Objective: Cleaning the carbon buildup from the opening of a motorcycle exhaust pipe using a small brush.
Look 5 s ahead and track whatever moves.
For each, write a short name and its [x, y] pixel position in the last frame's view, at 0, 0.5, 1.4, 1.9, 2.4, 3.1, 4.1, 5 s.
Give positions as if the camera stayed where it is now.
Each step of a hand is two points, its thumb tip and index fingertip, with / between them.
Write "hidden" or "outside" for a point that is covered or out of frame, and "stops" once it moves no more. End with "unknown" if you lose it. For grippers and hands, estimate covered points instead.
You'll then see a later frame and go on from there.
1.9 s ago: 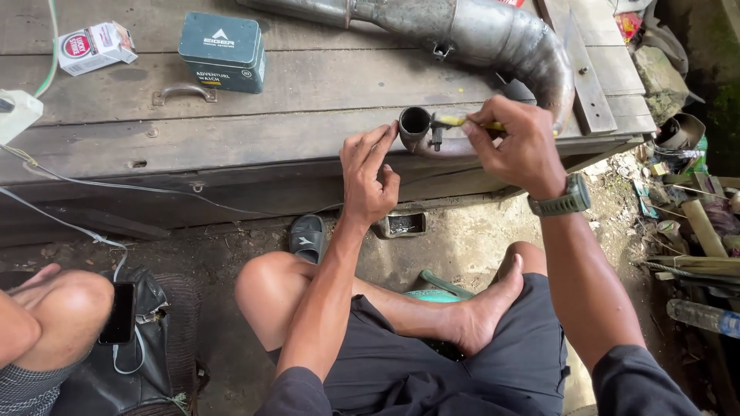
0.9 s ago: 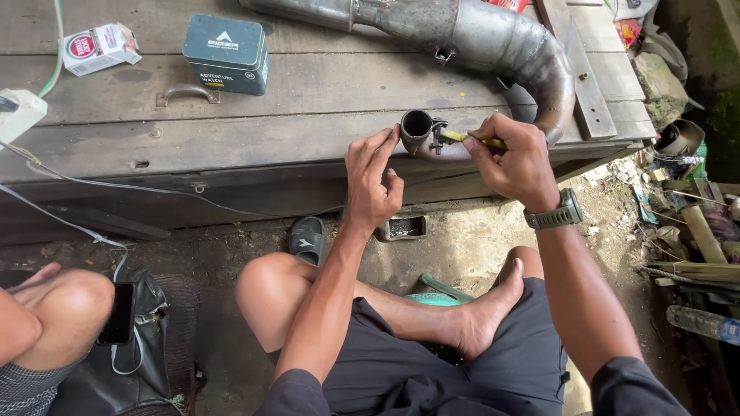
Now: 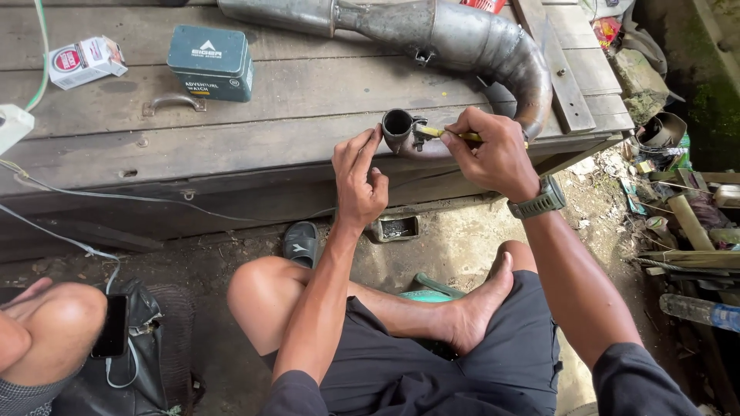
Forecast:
small yellow-handled brush: [453, 134] [466, 128] [455, 141] [456, 151] [464, 144] [458, 144] [450, 141] [459, 136]

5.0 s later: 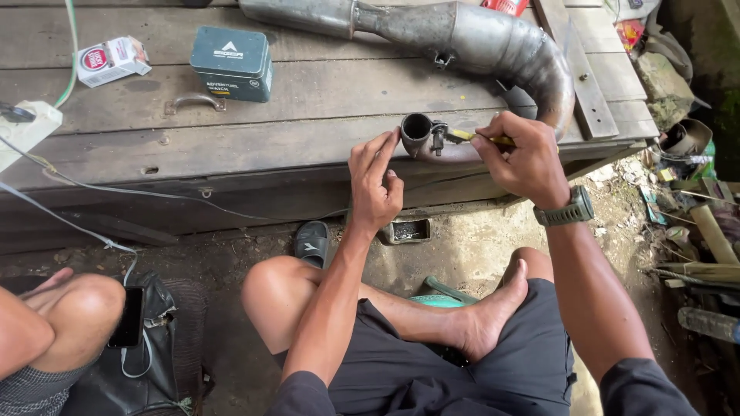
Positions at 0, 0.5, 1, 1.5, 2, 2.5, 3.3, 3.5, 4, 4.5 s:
right hand: [476, 138]/[484, 137] [461, 139]/[470, 138] [473, 137]/[480, 135] [474, 133]/[484, 134] [469, 136]/[479, 139] [480, 139]/[491, 141] stops

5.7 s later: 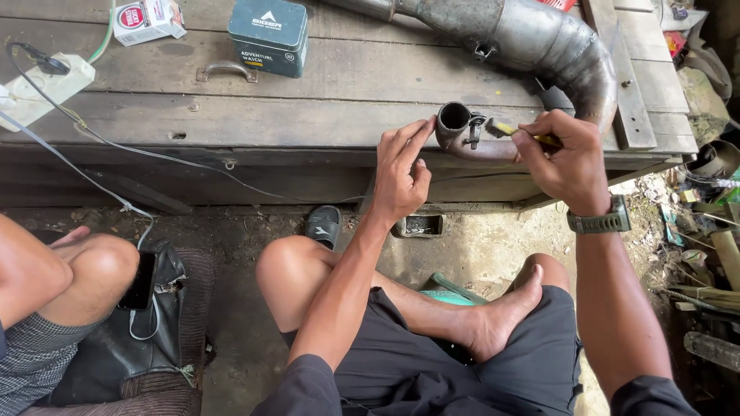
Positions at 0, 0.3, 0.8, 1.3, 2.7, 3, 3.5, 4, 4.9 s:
small yellow-handled brush: [520, 133] [513, 133] [513, 137] [498, 138] [526, 135] [521, 134] [506, 140] [492, 143] [480, 139]
metal motorcycle exhaust pipe: [527, 34] [527, 34] [527, 34] [527, 34] [527, 34] [527, 34] [527, 34] [533, 35] [559, 39]
left hand: [421, 163]/[437, 118] [421, 163]/[438, 120] [419, 162]/[435, 118] [420, 162]/[438, 120] [419, 159]/[435, 118] [419, 159]/[435, 118] [431, 162]/[433, 118] [446, 143]/[420, 111] [434, 138]/[407, 102]
right hand: [515, 134]/[522, 141] [515, 134]/[521, 140] [508, 136]/[514, 138] [498, 137]/[506, 140] [518, 135]/[525, 138] [515, 134]/[524, 138] [503, 136]/[511, 139] [488, 139]/[493, 144] [476, 141]/[483, 144]

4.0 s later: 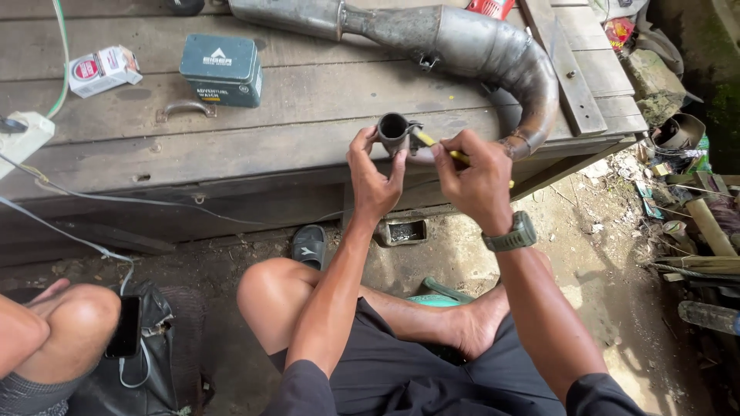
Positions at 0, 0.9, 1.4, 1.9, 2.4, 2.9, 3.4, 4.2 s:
small yellow-handled brush: [445, 149] [431, 147] [442, 152] [435, 149] [430, 150] [432, 141] [432, 139] [441, 149]
metal motorcycle exhaust pipe: [467, 43] [496, 42] [484, 45] [484, 46] [484, 43] [481, 41] [475, 40] [469, 46]
left hand: [406, 153]/[376, 127] [393, 151]/[361, 121] [389, 154]/[361, 121] [382, 157]/[365, 121] [376, 158]/[364, 117] [375, 159]/[364, 117] [371, 158]/[364, 116] [368, 159]/[362, 119]
right hand: [441, 145]/[446, 149] [428, 149]/[435, 151] [440, 155]/[442, 152] [431, 149]/[434, 150] [430, 147]/[433, 152] [430, 143]/[433, 147] [429, 142]/[431, 147] [439, 149]/[442, 156]

